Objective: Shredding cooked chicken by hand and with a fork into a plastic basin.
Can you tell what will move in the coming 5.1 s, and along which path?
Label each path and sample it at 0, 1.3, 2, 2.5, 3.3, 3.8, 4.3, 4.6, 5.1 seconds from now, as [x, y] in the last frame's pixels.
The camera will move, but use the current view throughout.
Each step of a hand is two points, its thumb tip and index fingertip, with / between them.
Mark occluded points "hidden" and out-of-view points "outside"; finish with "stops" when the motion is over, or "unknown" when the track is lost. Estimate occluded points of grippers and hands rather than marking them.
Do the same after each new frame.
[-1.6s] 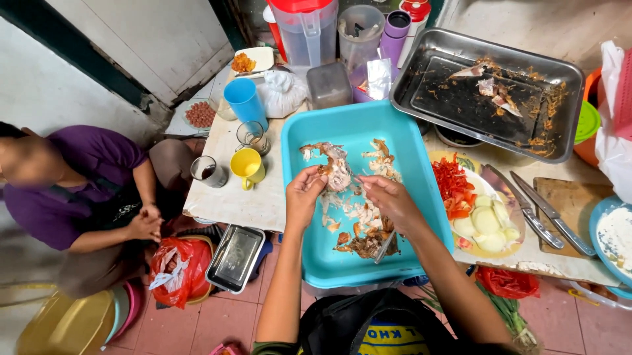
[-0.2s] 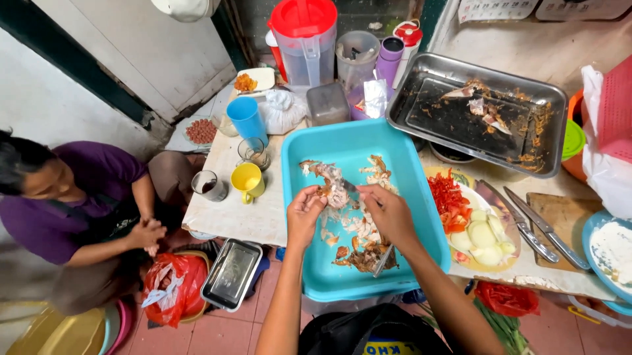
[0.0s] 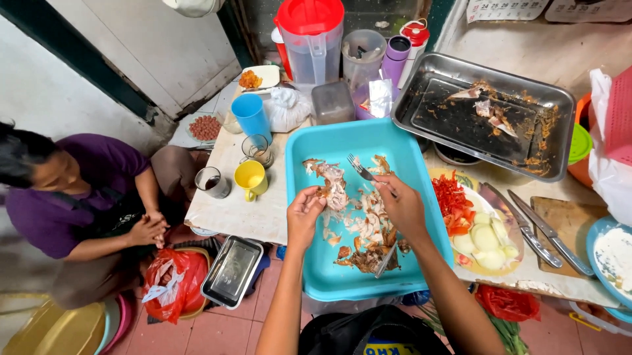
metal fork: [370, 177] [371, 179] [368, 205] [364, 200] [357, 201] [357, 211] [367, 200] [364, 208] [359, 206]
left hand: [324, 202]/[318, 189] [318, 206]/[315, 191] [319, 203]/[316, 187] [313, 201]/[310, 187] [324, 204]/[319, 190] [319, 203]/[317, 193] [311, 204]/[311, 192] [318, 207]/[314, 191] [327, 210]/[323, 195]
right hand: [379, 187]/[374, 179] [379, 184]/[374, 178] [372, 212]/[367, 205] [372, 209]/[368, 203] [362, 208]/[357, 199] [363, 209]/[351, 205] [379, 207]/[371, 201] [373, 216]/[365, 206] [364, 214]/[356, 206]

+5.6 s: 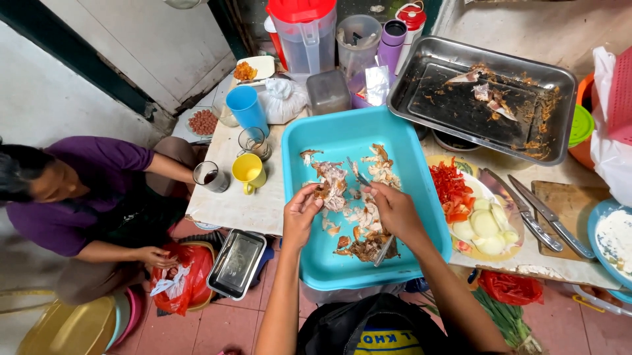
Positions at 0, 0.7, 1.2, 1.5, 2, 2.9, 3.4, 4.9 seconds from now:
metal fork: [364, 181] [382, 191] [388, 183] [391, 176] [410, 187] [490, 185] [482, 208] [443, 219]
large bony piece of cooked chicken: [332, 185] [321, 174] [338, 172] [347, 179] [344, 164] [381, 158] [491, 91] [491, 91]
left hand: [320, 201]/[316, 186] [308, 185]/[309, 179] [333, 191]/[334, 181] [340, 194]/[344, 187] [331, 174]/[330, 165] [370, 166]/[369, 150] [468, 108]/[460, 83] [369, 244]/[364, 241]
right hand: [373, 196]/[364, 188] [395, 202]/[390, 187] [398, 194]/[392, 179] [406, 195]/[397, 184] [417, 210]/[408, 197] [438, 207]/[431, 190] [442, 233]/[435, 213] [441, 241]/[430, 224]

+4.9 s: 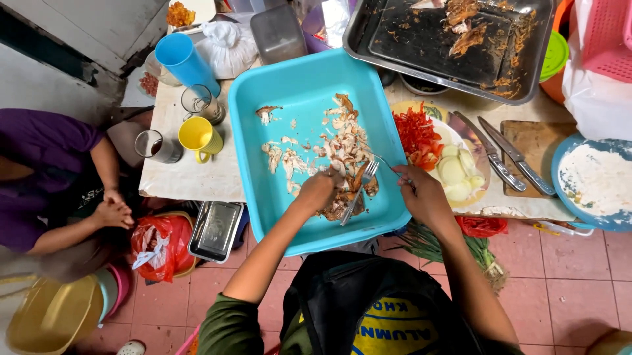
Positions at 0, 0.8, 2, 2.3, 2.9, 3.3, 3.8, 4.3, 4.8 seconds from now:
metal fork: [388, 166] [402, 154] hidden hidden [299, 173] stops
metal fork: [359, 192] [297, 166] hidden hidden [314, 221] [316, 206] stops
small pale chicken scrap: hidden hidden hidden hidden hidden [298, 170] [303, 165] [305, 157] [307, 159]
left hand: [340, 194]/[336, 192] [278, 175]/[278, 176] [267, 178]/[262, 178] [261, 174]/[258, 176] [293, 220]/[285, 214] [298, 180]/[296, 172] [300, 173]/[302, 168] [312, 175]/[306, 162] [305, 173]/[306, 164]
right hand: [407, 183]/[396, 167] [402, 170]/[391, 156] [333, 189]/[333, 196] [337, 166]/[342, 168] [313, 179]/[314, 177] [307, 181]/[308, 183] [308, 177]/[304, 163] [308, 165]/[306, 155] [314, 161]/[307, 154]

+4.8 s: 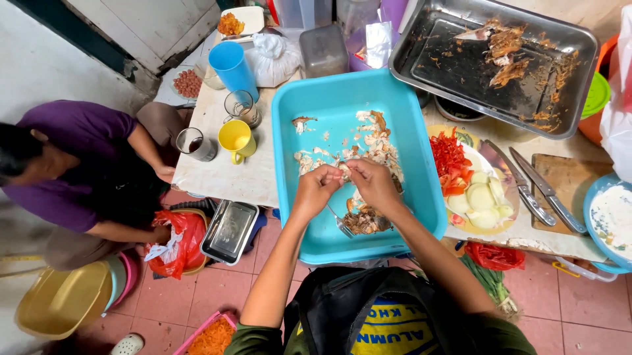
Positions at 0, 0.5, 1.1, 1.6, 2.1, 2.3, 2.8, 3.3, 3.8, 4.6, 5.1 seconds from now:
small pale chicken scrap: [344, 170] [345, 171] [342, 172] [340, 173] [354, 171] [381, 167] [537, 27] [427, 64] [528, 32] hidden hidden
browned chicken wing: [410, 196] [410, 196] [410, 196] [410, 196] [410, 196] [410, 196] [410, 196] [410, 196] [399, 187] [326, 150] [326, 147]
left hand: [340, 184]/[342, 174] [338, 183]/[341, 171] [338, 180]/[340, 175] [335, 182]/[338, 184] [352, 177]/[352, 182] [379, 168]/[378, 173] [494, 44]/[535, 23] [421, 64]/[421, 59] [513, 43]/[532, 20] [313, 153]/[307, 153] [316, 160]/[310, 156]
right hand: [351, 172]/[344, 165] [345, 176]/[339, 162] [349, 177]/[346, 168] [348, 184]/[344, 171] [360, 174]/[356, 168] [392, 168]/[385, 161] [447, 186]/[439, 177] [377, 194]/[363, 193] [401, 172]/[399, 168] [335, 160]/[345, 139] [339, 162]/[345, 144]

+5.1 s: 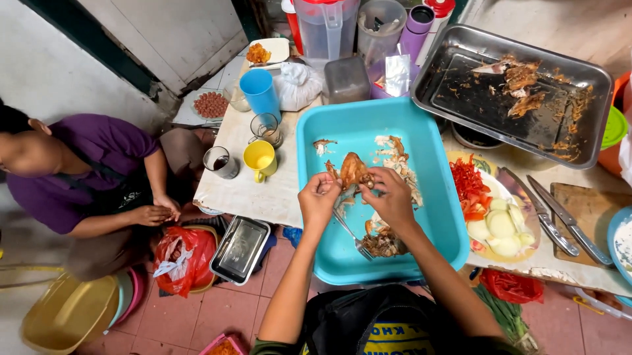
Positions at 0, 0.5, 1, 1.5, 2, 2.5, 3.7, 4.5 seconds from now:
browned chicken wing: [352, 172] [367, 183] [376, 196] [389, 187] [357, 220] stops
browned chicken wing tip: hidden [333, 178] [333, 181] [323, 165] [336, 162] [353, 178] [362, 181] [482, 79]
left hand: [340, 183]/[334, 179] [339, 189]/[336, 185] [339, 189]/[338, 186] [330, 167]/[328, 166] [343, 168]/[339, 164] [358, 184]/[356, 179] [372, 182]/[374, 177] [352, 168]/[339, 141]
right hand: [362, 186]/[370, 169] [403, 192]/[411, 174] [425, 196]/[423, 190] [423, 195]/[423, 190] [391, 192]/[391, 179] [377, 189]/[371, 181] [391, 179]/[389, 174] [441, 202]/[434, 194]

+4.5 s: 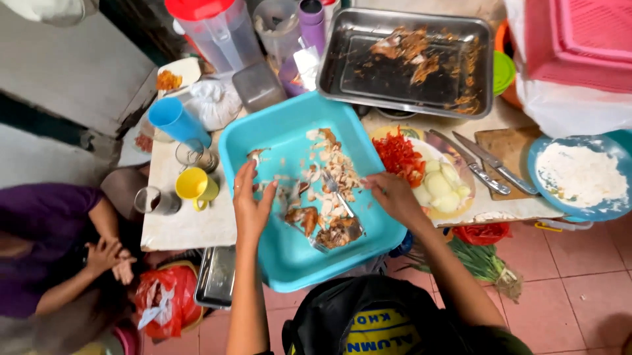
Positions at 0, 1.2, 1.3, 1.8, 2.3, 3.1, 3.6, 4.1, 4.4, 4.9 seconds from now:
metal fork: [342, 200] [342, 200] [342, 200] [342, 200] [342, 200] [342, 200] [342, 200] [332, 194] [319, 198] [299, 220]
left hand: [275, 184]/[253, 162] [304, 220]/[300, 214] [306, 220]/[302, 213] [301, 230]/[293, 229] [301, 229]/[291, 226] [291, 222]/[292, 218] [292, 224]/[291, 220] [302, 229]/[297, 220] [303, 226]/[299, 217] [301, 216]/[290, 209]
right hand: [373, 189]/[365, 183] [327, 212]/[322, 205] [333, 212]/[328, 205] [333, 228]/[327, 219] [320, 209]/[322, 206] [335, 197]/[332, 196] [331, 199]/[330, 196] [347, 209]/[351, 203] [344, 199]/[344, 193] [327, 217]/[319, 213]

